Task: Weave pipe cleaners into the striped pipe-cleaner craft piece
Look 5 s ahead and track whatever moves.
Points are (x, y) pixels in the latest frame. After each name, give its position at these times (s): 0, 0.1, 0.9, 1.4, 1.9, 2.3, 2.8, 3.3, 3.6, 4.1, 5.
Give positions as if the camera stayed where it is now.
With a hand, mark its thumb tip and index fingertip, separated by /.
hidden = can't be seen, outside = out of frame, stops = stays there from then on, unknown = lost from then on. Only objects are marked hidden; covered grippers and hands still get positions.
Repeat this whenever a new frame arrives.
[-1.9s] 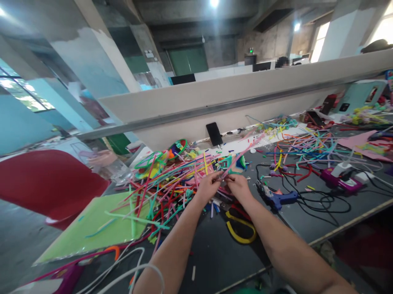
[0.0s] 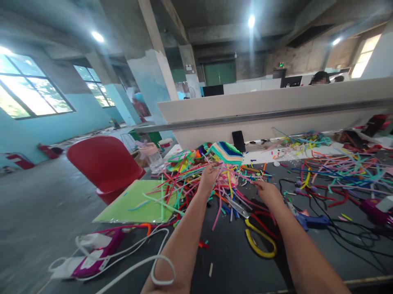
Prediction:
striped pipe-cleaner craft piece: (225, 154) (225, 153) (234, 156) (234, 158) (260, 166) (267, 166) (259, 161) (237, 147) (244, 152) (256, 160) (258, 164)
long pink pipe cleaner: (232, 170) (232, 170) (238, 176) (236, 182) (251, 180) (255, 178) (246, 165) (242, 169) (247, 174) (256, 176) (256, 177)
left hand: (221, 167)/(219, 165) (221, 167)/(219, 164) (230, 173)/(229, 173) (230, 170)/(230, 175) (250, 184)/(247, 189) (252, 188)/(256, 190) (253, 181)/(251, 186) (236, 167)/(234, 171) (244, 173)/(242, 176) (253, 180)/(251, 175) (250, 181)/(247, 178)
right hand: (257, 186)/(253, 183) (258, 186)/(253, 183) (255, 186)/(249, 184) (244, 194)/(242, 196) (254, 180)/(250, 177) (257, 178)/(253, 177) (275, 146)/(277, 134) (248, 177)/(246, 175) (253, 179)/(252, 173) (259, 176)/(258, 177) (258, 176)/(261, 176)

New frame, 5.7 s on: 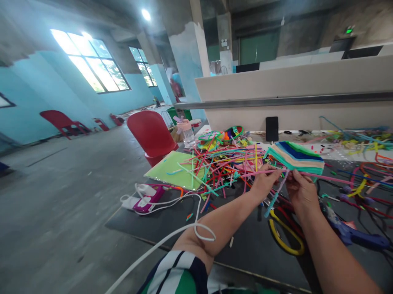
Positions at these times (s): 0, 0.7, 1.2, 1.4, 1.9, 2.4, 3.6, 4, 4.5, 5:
striped pipe-cleaner craft piece: (295, 158) (311, 158) (307, 157) (303, 157) (299, 156) (296, 157) (300, 158) (297, 157) (298, 157) (290, 159)
long pink pipe cleaner: (285, 171) (264, 164) (238, 207) stops
mint green pipe cleaner: hidden hidden hidden hidden hidden hidden (247, 139) (243, 150) (251, 161) (251, 169)
left hand: (282, 171)/(279, 173) (258, 158)/(264, 162) (226, 151)/(226, 151) (223, 155)/(223, 150) (225, 155)/(224, 155) (226, 158)/(227, 157) (276, 165)/(271, 162) (279, 166)/(275, 165) (283, 168)/(277, 166) (288, 175)/(283, 173)
right hand: (293, 171)/(296, 174) (307, 170)/(310, 172) (305, 170)/(308, 172) (302, 170)/(304, 172) (298, 171)/(302, 174) (296, 171)/(300, 175) (299, 171)/(302, 177) (298, 171)/(299, 174) (298, 171)/(300, 176) (289, 172)/(291, 174)

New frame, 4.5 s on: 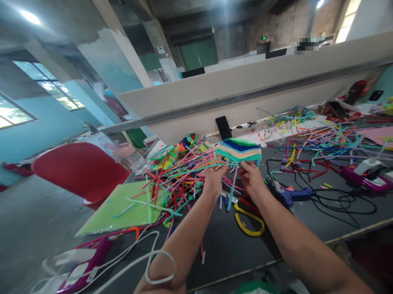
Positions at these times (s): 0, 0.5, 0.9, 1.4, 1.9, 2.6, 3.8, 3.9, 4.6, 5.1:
striped pipe-cleaner craft piece: (238, 150) (233, 154) (221, 152) (221, 151) (236, 155) (225, 151) (227, 152) (226, 153) (231, 153) (231, 154)
mint green pipe cleaner: (200, 168) (203, 176) (197, 170) (197, 172) (223, 184) (223, 167) (229, 166) (227, 166) (229, 168) (231, 167)
left hand: (228, 164)/(225, 164) (234, 169)/(232, 168) (222, 164)/(220, 164) (222, 165)/(222, 165) (230, 170)/(233, 168) (226, 165)/(223, 164) (227, 167)/(224, 166) (226, 167)/(224, 166) (230, 168)/(227, 166) (229, 168)/(230, 171)
right hand: (241, 162)/(245, 166) (235, 166)/(238, 166) (234, 165)/(234, 166) (235, 166)/(236, 171) (235, 170)/(237, 171) (237, 164)/(237, 162) (235, 167)/(239, 159) (236, 167)/(250, 151) (233, 168)/(233, 167) (233, 168)/(233, 168)

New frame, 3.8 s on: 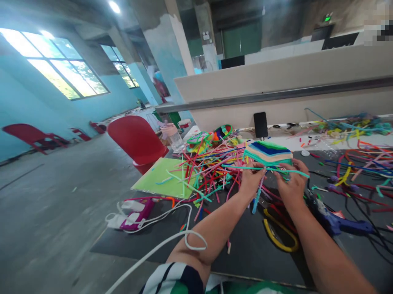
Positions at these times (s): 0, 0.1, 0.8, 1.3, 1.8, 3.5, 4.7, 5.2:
striped pipe-cleaner craft piece: (268, 154) (267, 153) (274, 155) (272, 156) (275, 156) (276, 156) (259, 157) (261, 157)
mint green pipe cleaner: (268, 168) (266, 168) (268, 171) (269, 170) (270, 172) (273, 167) (258, 167) (259, 168)
left hand: (266, 169)/(262, 167) (265, 169)/(261, 167) (270, 172)/(266, 168) (268, 171)/(267, 173) (274, 175)/(274, 173) (254, 159)/(252, 158) (242, 157)/(242, 159) (243, 157)/(243, 159)
right hand: (274, 171)/(281, 164) (276, 172)/(297, 158) (273, 172)/(273, 170) (273, 172)/(272, 172) (276, 171)/(276, 172) (276, 171)/(276, 175) (279, 170)/(278, 170) (284, 168)/(284, 169)

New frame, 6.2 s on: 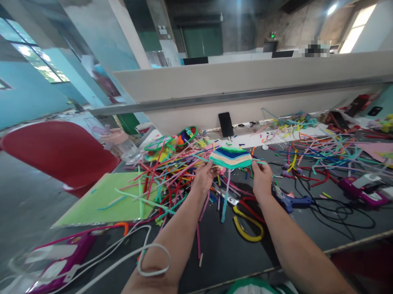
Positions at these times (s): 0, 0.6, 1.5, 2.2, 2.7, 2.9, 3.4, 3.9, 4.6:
striped pipe-cleaner craft piece: (231, 158) (231, 158) (231, 154) (239, 155) (239, 153) (238, 152) (237, 154) (232, 158) (229, 159)
mint green pipe cleaner: (231, 168) (231, 168) (232, 165) (240, 166) (240, 164) (241, 164) (238, 164) (231, 171) (231, 170)
left hand: (213, 161)/(212, 164) (213, 161)/(211, 165) (212, 161)/(212, 161) (220, 163)/(220, 163) (223, 164)/(223, 165) (226, 165)/(227, 166) (225, 166)/(221, 170) (227, 160)/(223, 163) (229, 167)/(232, 162)
right hand: (254, 162)/(254, 162) (255, 161)/(254, 162) (232, 173)/(232, 170) (238, 169)/(240, 169) (240, 168)/(243, 168) (241, 166)/(245, 166) (242, 166)/(244, 167) (235, 172)/(237, 173) (233, 174)/(235, 175)

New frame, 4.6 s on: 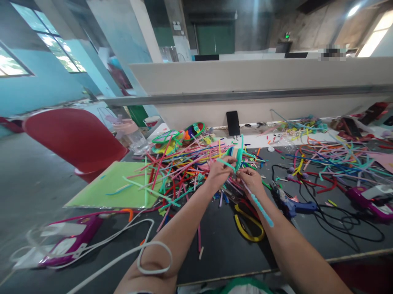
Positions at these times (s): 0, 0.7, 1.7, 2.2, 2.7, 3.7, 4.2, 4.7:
striped pipe-cleaner craft piece: (235, 157) (238, 158) (241, 162) (242, 163) (248, 164) (224, 146) (239, 153) (246, 155)
mint green pipe cleaner: (236, 168) (234, 162) (238, 169) (240, 169) (256, 164) (232, 157) (244, 167) (250, 166)
left hand: (234, 165)/(237, 160) (237, 166)/(232, 171) (236, 172)/(233, 174) (238, 174)/(234, 176) (254, 186)/(250, 188) (228, 161)/(223, 160) (238, 169)/(236, 168) (242, 170)/(239, 170)
right hand: (238, 172)/(239, 173) (233, 175)/(235, 174) (240, 169)/(242, 177) (242, 169)/(244, 177) (254, 164)/(251, 170) (246, 169)/(247, 160) (241, 171)/(240, 168) (244, 170)/(242, 170)

